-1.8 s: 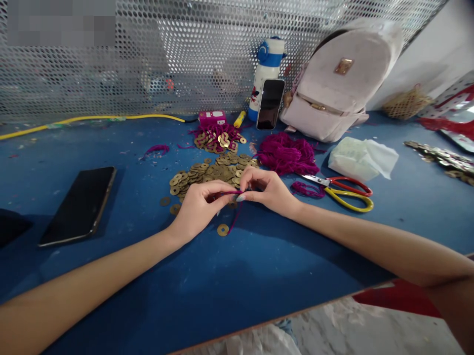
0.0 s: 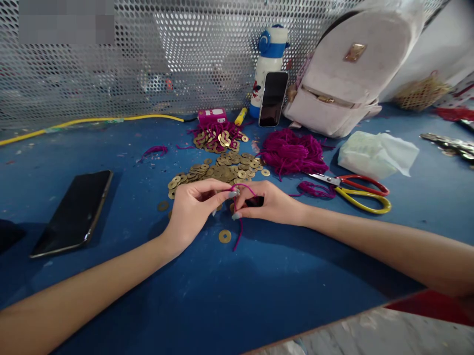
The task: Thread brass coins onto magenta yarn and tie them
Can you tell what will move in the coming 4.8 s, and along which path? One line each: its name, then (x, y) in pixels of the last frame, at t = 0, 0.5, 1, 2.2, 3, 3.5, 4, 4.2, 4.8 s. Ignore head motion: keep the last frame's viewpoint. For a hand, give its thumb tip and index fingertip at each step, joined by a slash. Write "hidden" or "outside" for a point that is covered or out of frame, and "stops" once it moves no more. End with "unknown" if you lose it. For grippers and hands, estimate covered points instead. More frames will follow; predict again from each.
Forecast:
magenta yarn strand with brass coin: (236, 191) (239, 196) (239, 201) (237, 194) (231, 196) (238, 200) (231, 197) (233, 199) (238, 205)
left hand: (232, 193)/(235, 191) (234, 196)/(236, 195) (240, 203)/(239, 200) (230, 190)/(233, 195) (231, 188)/(234, 193) (237, 199)/(240, 203) (236, 195)/(236, 197) (238, 197)/(236, 202) (238, 202)/(241, 206)
right hand: (232, 216)/(238, 215) (232, 215)/(238, 214) (240, 191)/(255, 209) (235, 209)/(236, 208) (236, 200)/(241, 206) (239, 189)/(248, 204) (237, 209)/(230, 206) (233, 214)/(223, 218) (239, 211)/(231, 216)

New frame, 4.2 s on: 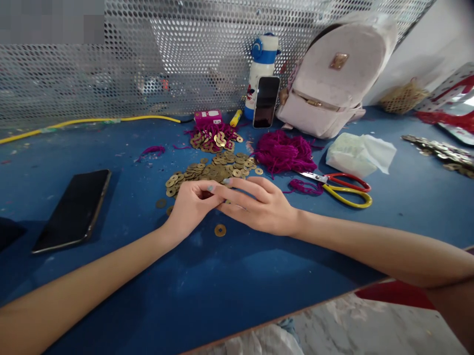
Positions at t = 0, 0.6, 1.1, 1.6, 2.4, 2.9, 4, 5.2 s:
magenta yarn strand with brass coin: (227, 195) (232, 201) (236, 193) (238, 194) (230, 194) (231, 201) (231, 190) (232, 197)
right hand: (228, 210)/(218, 213) (232, 206)/(225, 211) (237, 188)/(229, 192) (237, 183)/(230, 186) (230, 193)/(232, 189) (230, 206)/(237, 199) (227, 206)/(231, 202) (237, 188)/(248, 205)

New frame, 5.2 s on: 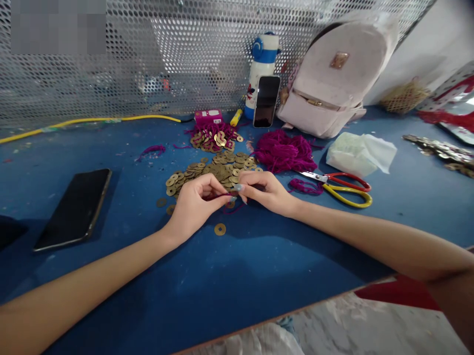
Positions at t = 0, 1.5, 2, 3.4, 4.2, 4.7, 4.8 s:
left hand: (233, 197)/(224, 197) (234, 199)/(232, 205) (229, 188)/(225, 192) (226, 199)/(229, 199) (231, 193)/(233, 192) stops
right hand: (236, 187)/(248, 204) (237, 191)/(235, 197) (231, 193)/(234, 200) (226, 212)/(218, 213) (236, 182)/(239, 186) (237, 180)/(238, 183) (235, 180)/(235, 181)

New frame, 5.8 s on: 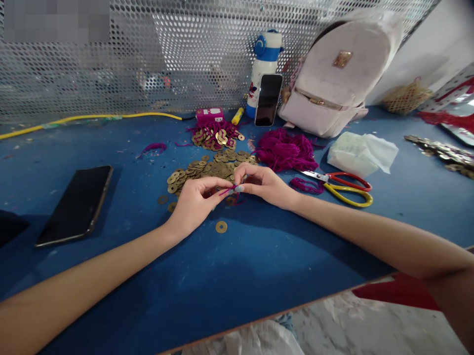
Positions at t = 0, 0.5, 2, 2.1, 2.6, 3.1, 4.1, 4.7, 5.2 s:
left hand: (231, 191)/(236, 188) (234, 193)/(234, 190) (233, 194)/(231, 193) (234, 194)/(230, 193) (235, 193)/(227, 190) (230, 187)/(229, 189) (231, 187)/(230, 191) (237, 194)/(237, 198) (238, 191)/(234, 194)
right hand: (235, 188)/(237, 188) (238, 176)/(240, 178) (237, 184)/(247, 200) (237, 184)/(248, 200) (246, 170)/(253, 191) (230, 199)/(233, 195) (234, 194)/(236, 200) (240, 180)/(244, 191) (238, 183)/(239, 189)

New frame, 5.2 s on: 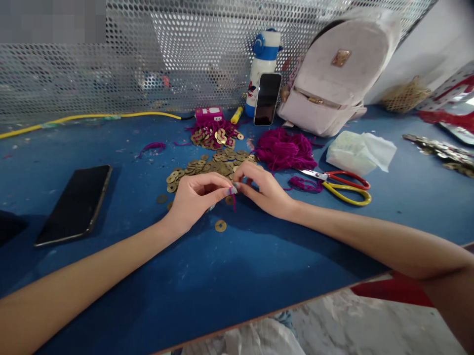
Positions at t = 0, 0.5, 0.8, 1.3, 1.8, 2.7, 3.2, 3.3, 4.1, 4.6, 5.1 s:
right hand: (237, 182)/(238, 188) (227, 208)/(226, 212) (230, 205)/(234, 212) (235, 184)/(235, 188) (237, 182)/(239, 184) (232, 190)/(235, 186) (232, 191)/(238, 187) (234, 190)/(240, 187) (237, 181)/(244, 180) (228, 200)/(232, 200) (228, 205)/(231, 206)

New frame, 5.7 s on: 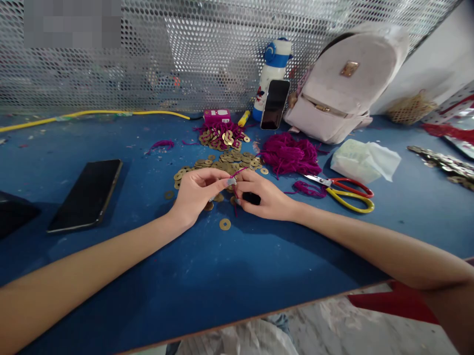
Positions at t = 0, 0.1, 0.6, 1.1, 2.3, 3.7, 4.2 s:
magenta yarn strand with brass coin: (234, 179) (234, 180) (236, 193) (235, 193) (240, 195) (240, 197) (236, 193)
left hand: (234, 182)/(231, 180) (234, 182)/(231, 181) (239, 193)/(240, 191) (238, 192)/(231, 192) (239, 195)/(239, 200) (244, 192)/(242, 195) (240, 191)/(239, 191)
right hand: (240, 201)/(242, 205) (237, 199)/(241, 202) (241, 184)/(247, 197) (250, 175)/(252, 190) (245, 190)/(241, 195) (238, 193)/(243, 200) (232, 201)/(235, 204)

